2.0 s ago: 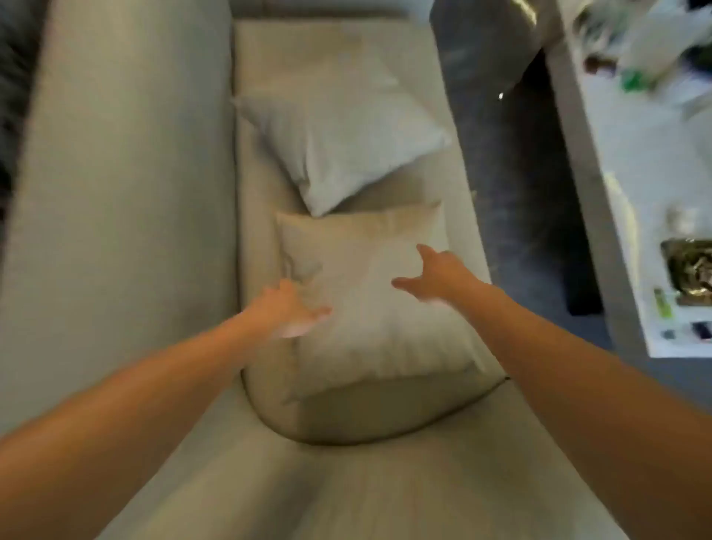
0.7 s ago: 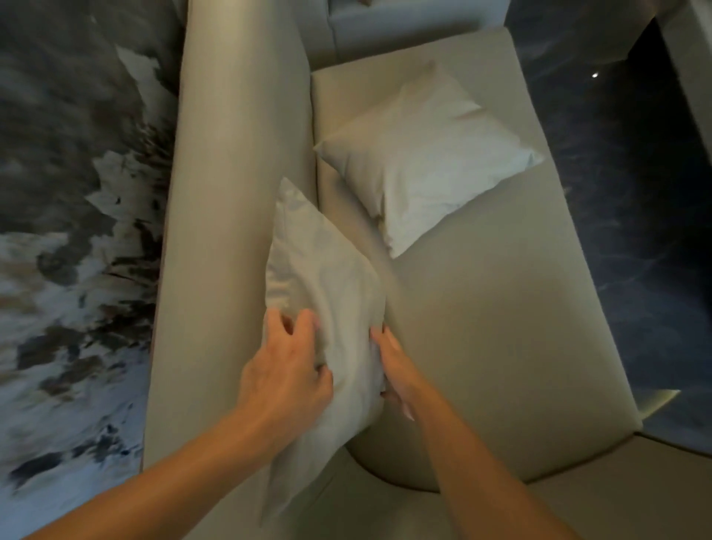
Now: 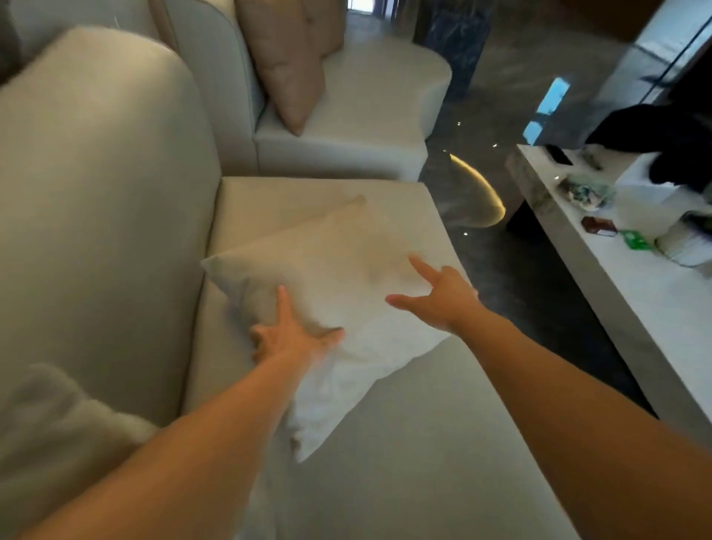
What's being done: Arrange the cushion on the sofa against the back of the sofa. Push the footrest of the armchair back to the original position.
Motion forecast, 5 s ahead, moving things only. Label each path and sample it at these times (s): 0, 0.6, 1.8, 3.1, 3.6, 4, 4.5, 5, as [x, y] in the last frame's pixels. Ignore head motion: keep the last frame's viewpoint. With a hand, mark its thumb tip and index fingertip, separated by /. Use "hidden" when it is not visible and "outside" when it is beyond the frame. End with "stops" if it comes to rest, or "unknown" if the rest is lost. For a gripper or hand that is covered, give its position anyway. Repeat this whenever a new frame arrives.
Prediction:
light grey square cushion: [334, 306] [336, 299] [156, 174] stops
cream curved sofa section: [323, 479] [323, 479] [323, 479] outside outside outside outside outside
left hand: [342, 329]/[278, 284] [316, 327]/[296, 265] outside unknown
right hand: [386, 294]/[413, 255] [380, 330]/[417, 302] outside unknown

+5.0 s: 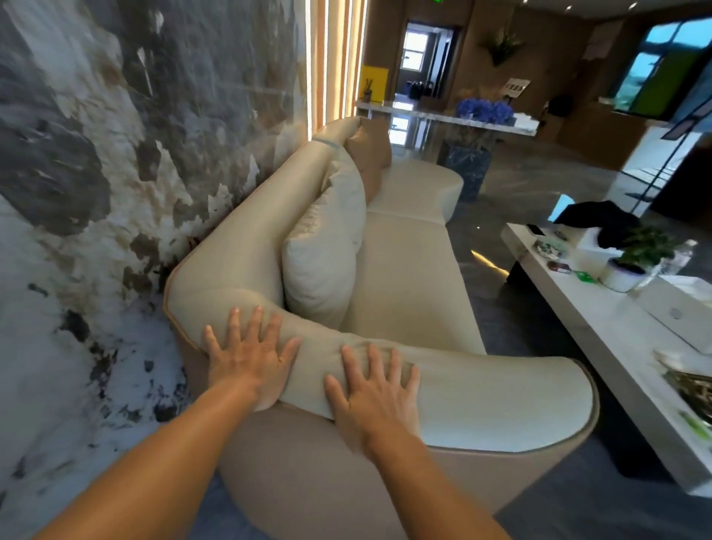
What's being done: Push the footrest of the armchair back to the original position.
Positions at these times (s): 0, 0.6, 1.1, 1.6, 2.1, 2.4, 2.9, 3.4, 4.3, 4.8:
cream curved sofa section: [362, 317] outside stops
left hand: [296, 334]/[277, 311] [281, 345]/[271, 319] unknown
right hand: [329, 375]/[348, 341] [341, 399]/[347, 366] unknown

